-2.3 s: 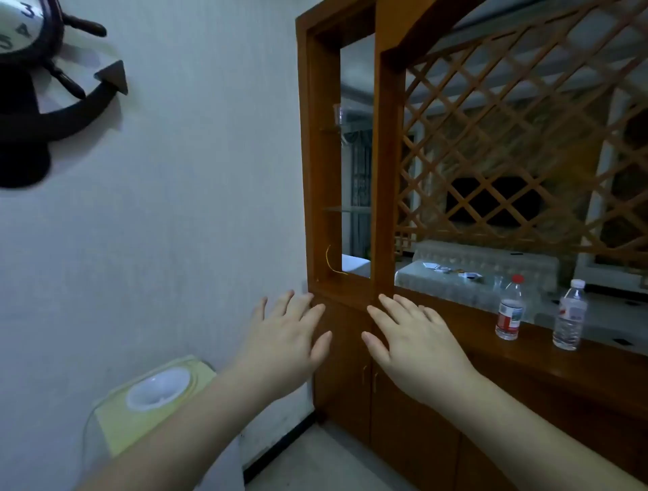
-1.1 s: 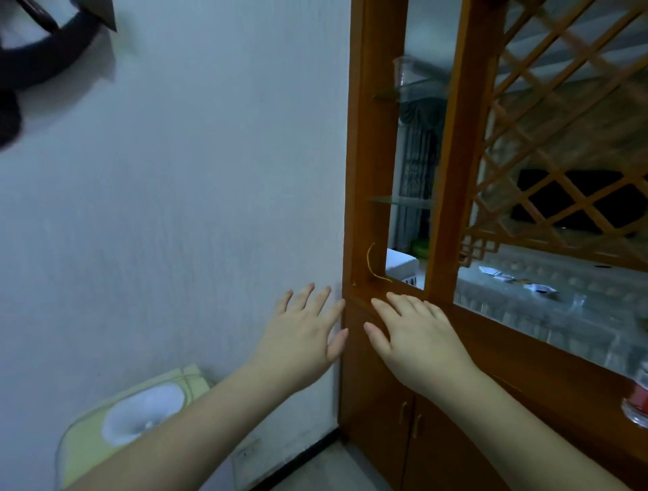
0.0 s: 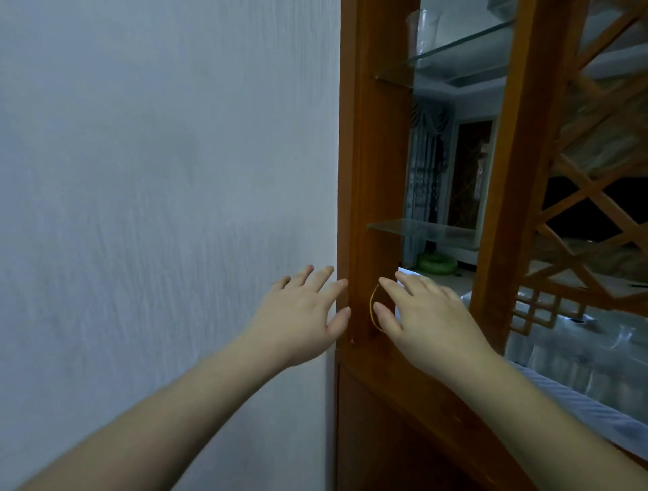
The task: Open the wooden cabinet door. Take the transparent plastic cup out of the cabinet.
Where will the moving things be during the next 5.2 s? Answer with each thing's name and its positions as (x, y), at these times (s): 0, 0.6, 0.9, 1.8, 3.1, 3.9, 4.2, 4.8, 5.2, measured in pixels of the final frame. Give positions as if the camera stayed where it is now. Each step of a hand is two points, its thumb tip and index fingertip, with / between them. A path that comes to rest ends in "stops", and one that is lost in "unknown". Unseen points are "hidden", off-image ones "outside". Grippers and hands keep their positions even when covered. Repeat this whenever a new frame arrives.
transparent plastic cup: (422, 35) (422, 35) (422, 35) (422, 35) (418, 36) (380, 72) (371, 121) (356, 194) (409, 227)
left hand: (349, 306)/(345, 274) (338, 219)/(338, 206) (342, 189)/(344, 181) (392, 87)/(396, 81) (387, 53)/(372, 36) (384, 85)/(388, 82) (376, 134)/(379, 127) (354, 214)/(358, 195) (402, 249)/(412, 226)
right hand: (373, 300)/(379, 270) (351, 221)/(358, 205) (355, 191)/(360, 180) (397, 60)/(396, 61) (401, 10)/(424, 21) (368, 41)/(385, 42) (363, 96)/(383, 100) (344, 182)/(364, 170) (386, 210)/(418, 194)

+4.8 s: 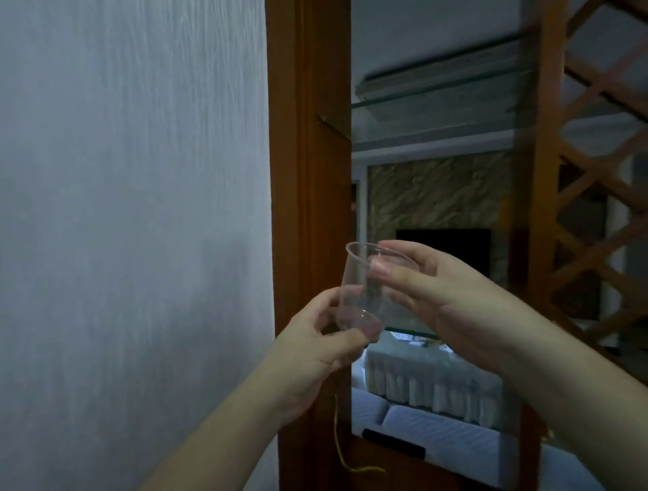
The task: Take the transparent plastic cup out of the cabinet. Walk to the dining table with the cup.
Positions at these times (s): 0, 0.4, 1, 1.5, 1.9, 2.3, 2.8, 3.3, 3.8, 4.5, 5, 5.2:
transparent plastic cup: (371, 291) (507, 358) hidden hidden hidden hidden hidden hidden hidden hidden hidden hidden
left hand: (378, 332)/(368, 291) (528, 413)/(498, 348) outside unknown
right hand: (368, 276)/(368, 246) (511, 344)/(494, 289) unknown

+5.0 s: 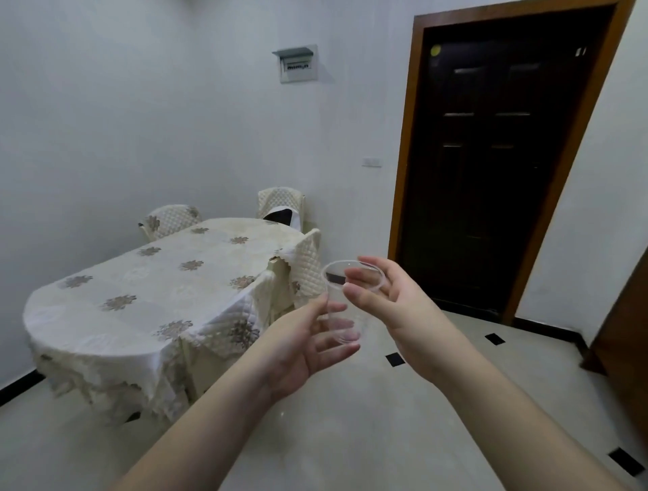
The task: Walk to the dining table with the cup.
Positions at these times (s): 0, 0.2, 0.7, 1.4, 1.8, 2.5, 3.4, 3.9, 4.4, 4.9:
transparent plastic cup: (350, 301) (357, 270) (343, 212) (392, 190) (383, 189) (353, 177) (343, 176) (316, 173) (296, 177) (287, 180)
left hand: (331, 293)/(347, 306) (342, 266)/(353, 279) (331, 211)/(340, 222) (384, 191)/(389, 198) (375, 190)/(380, 196) (348, 179)/(350, 184) (341, 178)/(342, 181) (313, 176)/(315, 178) (293, 179)/(294, 183) (284, 182)/(284, 184)
right hand: (346, 295)/(355, 260) (354, 261)/(362, 239) (337, 199)/(348, 189) (393, 177)/(395, 174) (383, 180)/(385, 175) (353, 170)/(355, 168) (346, 172)/(342, 170) (319, 169)/(315, 167) (300, 172)/(294, 171) (290, 175)/(282, 175)

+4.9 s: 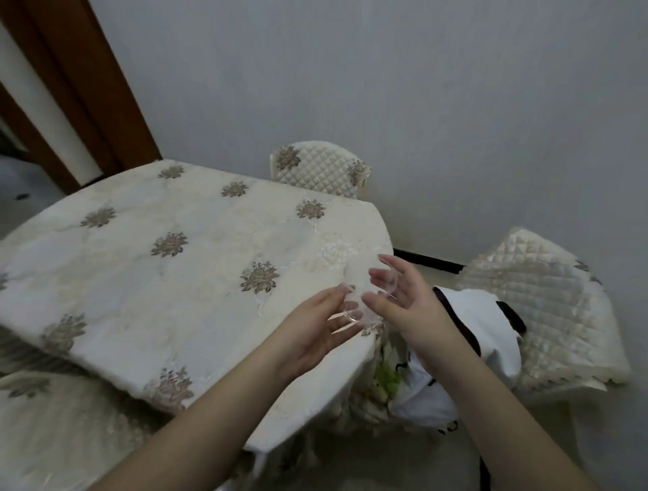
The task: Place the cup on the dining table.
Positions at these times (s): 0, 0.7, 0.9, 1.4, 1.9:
transparent plastic cup: (367, 291) (207, 315) (184, 321) (188, 326) (197, 334)
left hand: (347, 289)/(358, 292) (193, 319)/(205, 321) (171, 326)/(180, 325) (177, 330)/(185, 331) (183, 335)/(192, 336)
right hand: (360, 296)/(374, 261) (187, 330)/(200, 287) (163, 336)/(181, 295) (174, 339)/(186, 304) (190, 343)/(194, 314)

